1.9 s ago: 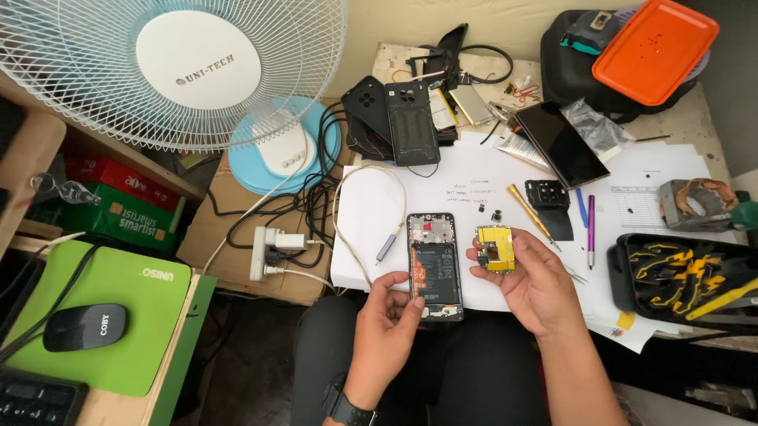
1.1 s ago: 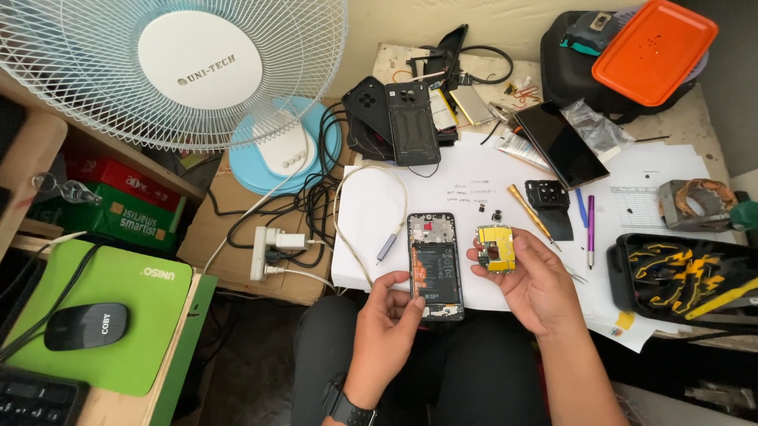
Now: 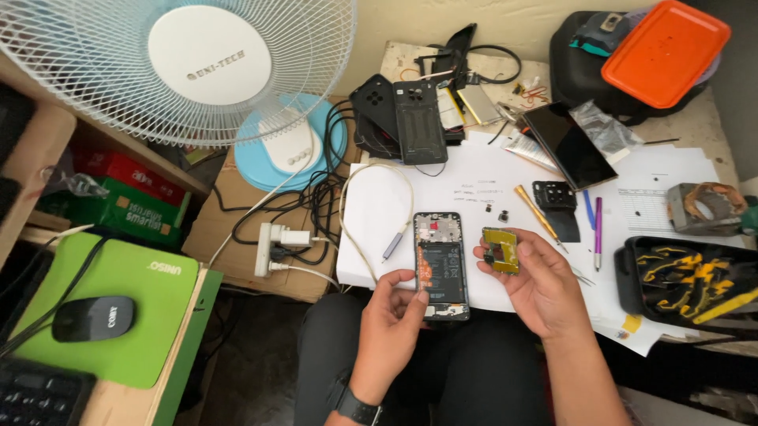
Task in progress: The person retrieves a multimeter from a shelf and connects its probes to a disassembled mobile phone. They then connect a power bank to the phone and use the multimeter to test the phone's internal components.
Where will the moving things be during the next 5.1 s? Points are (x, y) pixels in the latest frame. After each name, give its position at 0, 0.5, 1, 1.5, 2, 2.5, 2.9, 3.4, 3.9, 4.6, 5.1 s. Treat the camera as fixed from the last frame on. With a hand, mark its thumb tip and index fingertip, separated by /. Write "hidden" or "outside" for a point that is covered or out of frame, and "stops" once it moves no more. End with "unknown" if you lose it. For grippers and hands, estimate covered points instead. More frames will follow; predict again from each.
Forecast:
disassembled phone with exposed battery: (441, 266) (441, 271) (487, 293) (507, 326) (514, 329) (516, 339) (498, 335) (432, 347) (431, 391) (457, 412) (473, 411)
small yellow circuit board: (500, 251) (481, 253) (563, 301) (597, 376) (615, 389) (625, 420) (586, 370) (503, 277) (478, 277) stops
metal tweezers: (582, 277) (582, 277) (582, 277) (582, 277) (582, 277) (582, 277) (582, 277) (582, 277) (574, 277) (563, 277) (603, 382)
left hand: (422, 293)/(417, 277) (424, 292)/(423, 275) (451, 323)/(457, 304) (463, 359)/(473, 337) (467, 364)/(474, 339) (464, 366)/(476, 337) (458, 353)/(466, 345) (416, 347)/(423, 320) (413, 379)/(425, 368) (435, 408)/(450, 401) (450, 403)/(460, 396)
right hand: (521, 247)/(502, 233) (487, 264)/(479, 243) (577, 314)/(574, 269) (605, 379)/(602, 329) (616, 384)/(618, 326) (619, 406)/(633, 349) (588, 369)/(599, 312) (495, 278)/(503, 246) (534, 259)/(527, 243) (579, 267)/(562, 245) (593, 384)/(616, 367)

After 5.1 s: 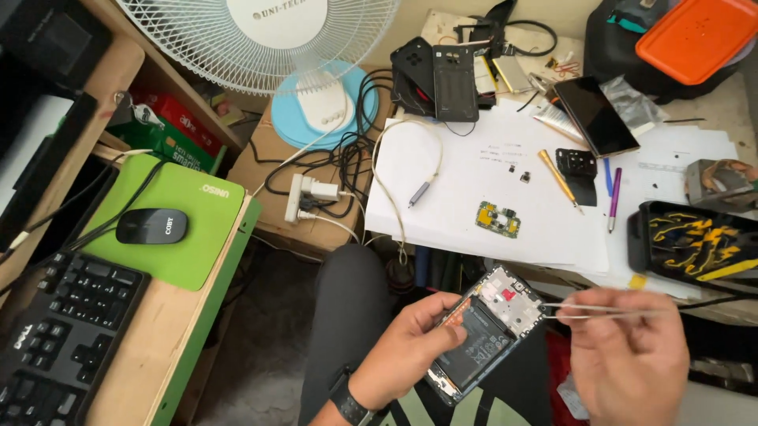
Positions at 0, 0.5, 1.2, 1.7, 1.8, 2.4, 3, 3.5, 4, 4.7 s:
disassembled phone with exposed battery: (483, 334) (493, 342) (496, 343) (495, 340) (496, 340) (494, 340) (491, 337) (484, 328) (452, 241) (469, 210)
small yellow circuit board: (497, 219) (497, 219) (497, 219) (497, 219) (497, 219) (497, 219) (497, 219) (497, 219) (497, 219) (520, 207)
metal tweezers: (606, 311) (556, 339) (553, 346) (550, 343) (551, 343) (550, 342) (549, 335) (540, 326) (561, 217) hidden
left hand: (463, 326)/(473, 321) (477, 340)/(491, 324) (479, 342)/(491, 327) (477, 339)/(490, 325) (477, 339)/(492, 322) (476, 337)/(489, 323) (474, 335)/(490, 318) (471, 325)/(486, 309) (432, 233)/(434, 217) (453, 206)/(444, 188)
right hand: (596, 320)/(620, 305) (536, 330)/(564, 340) (527, 334)/(555, 346) (523, 331)/(552, 344) (524, 330)/(551, 343) (524, 330)/(551, 342) (527, 327)/(552, 335) (515, 319)/(539, 326) (562, 221)/(564, 226) (519, 222)/(520, 192)

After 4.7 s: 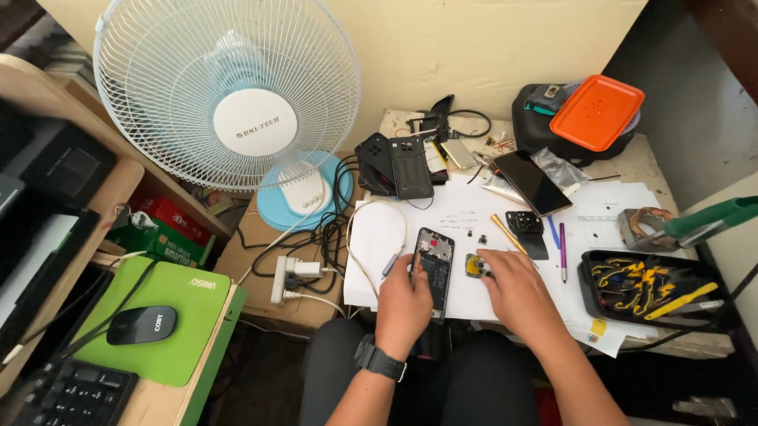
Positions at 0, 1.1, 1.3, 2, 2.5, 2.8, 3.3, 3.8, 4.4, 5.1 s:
disassembled phone with exposed battery: (432, 275) (375, 277) hidden hidden hidden hidden hidden hidden hidden hidden
small yellow circuit board: (478, 266) (398, 280) hidden hidden hidden hidden hidden hidden hidden hidden
left hand: (420, 272)/(412, 255) (302, 425)/(298, 390) outside outside unknown
right hand: (484, 279)/(480, 251) (273, 398)/(262, 396) outside outside unknown

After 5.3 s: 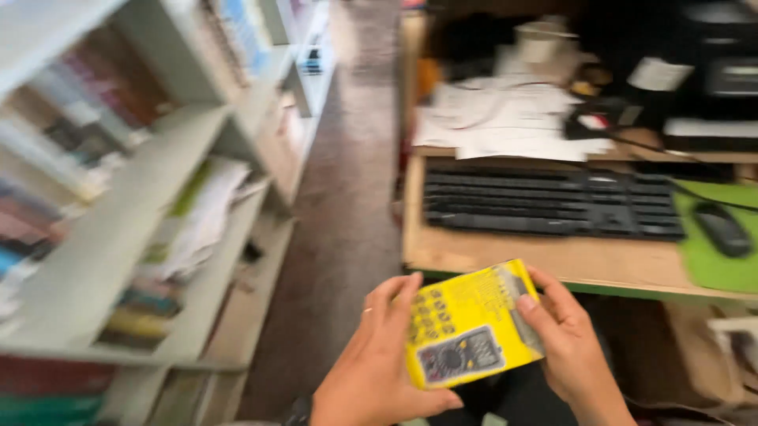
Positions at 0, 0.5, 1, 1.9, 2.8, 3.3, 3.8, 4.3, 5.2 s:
yellow multimeter box: (471, 324) (587, 276) (556, 245) (574, 213) (555, 191) (561, 188) (557, 187) (557, 187) (570, 179)
gray digital multimeter: hidden hidden hidden (573, 215) (564, 212) (576, 209) (568, 211) (566, 210) (505, 243)
left hand: (456, 406)/(416, 279) (568, 311)/(566, 233) (522, 280)/(498, 279) (525, 278)/(502, 264) (546, 227)/(545, 195) (585, 234)/(565, 202) (565, 236)/(567, 214) (561, 237)/(557, 191) (496, 220)/(534, 224)
right hand: (522, 302)/(517, 272) (651, 282)/(643, 266) (630, 265)/(624, 258) (635, 205)/(674, 150) (623, 230)/(583, 201) (624, 215)/(607, 205) (627, 231)/(578, 201) (607, 231)/(584, 200) (605, 206)/(589, 186)

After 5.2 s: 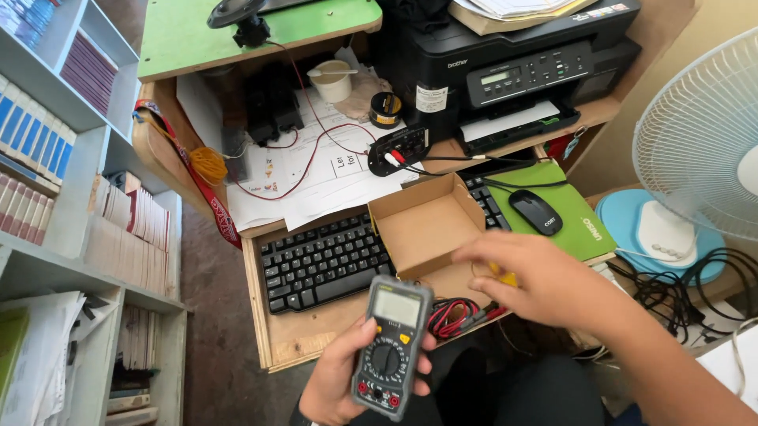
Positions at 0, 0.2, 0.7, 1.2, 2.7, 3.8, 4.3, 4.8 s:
yellow multimeter box: (441, 254) (441, 257) (441, 257) (441, 257) (454, 264) (463, 289) (476, 302) (481, 306)
gray digital multimeter: (392, 346) (398, 355) (406, 353) (403, 353) (388, 289) (379, 333) (399, 340) (404, 336)
red and black probe leads: (458, 316) (452, 316) (462, 286) (620, 236) (536, 339) (536, 341) (541, 340) (586, 347)
left hand: (377, 323)/(418, 311) (391, 336)/(412, 305) (400, 328)/(415, 305) (397, 326)/(413, 305) (395, 275)/(399, 263) (382, 331)/(409, 308) (403, 330)/(417, 313) (412, 324)/(424, 310)
right hand: (475, 286)/(457, 264) (463, 299)/(453, 293) (485, 281)/(471, 283) (617, 227)/(609, 195) (530, 304)/(515, 285) (536, 306)/(533, 306) (525, 315)/(523, 306) (572, 305)/(559, 308)

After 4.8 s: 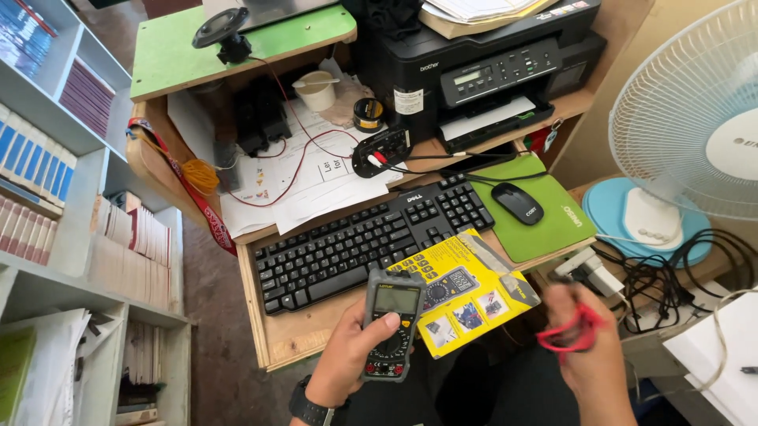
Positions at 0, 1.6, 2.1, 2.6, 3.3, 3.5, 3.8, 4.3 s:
yellow multimeter box: (464, 292) outside outside outside hidden hidden hidden hidden
gray digital multimeter: (392, 325) hidden hidden (458, 341) outside outside outside (466, 407)
red and black probe leads: (570, 328) outside (640, 9) (744, 363) outside outside (587, 423) outside
right hand: (554, 288)/(543, 293) outside outside (742, 282)/(683, 272) (629, 410)/(612, 389) (626, 419)/(609, 393) (604, 412)/(593, 395) outside

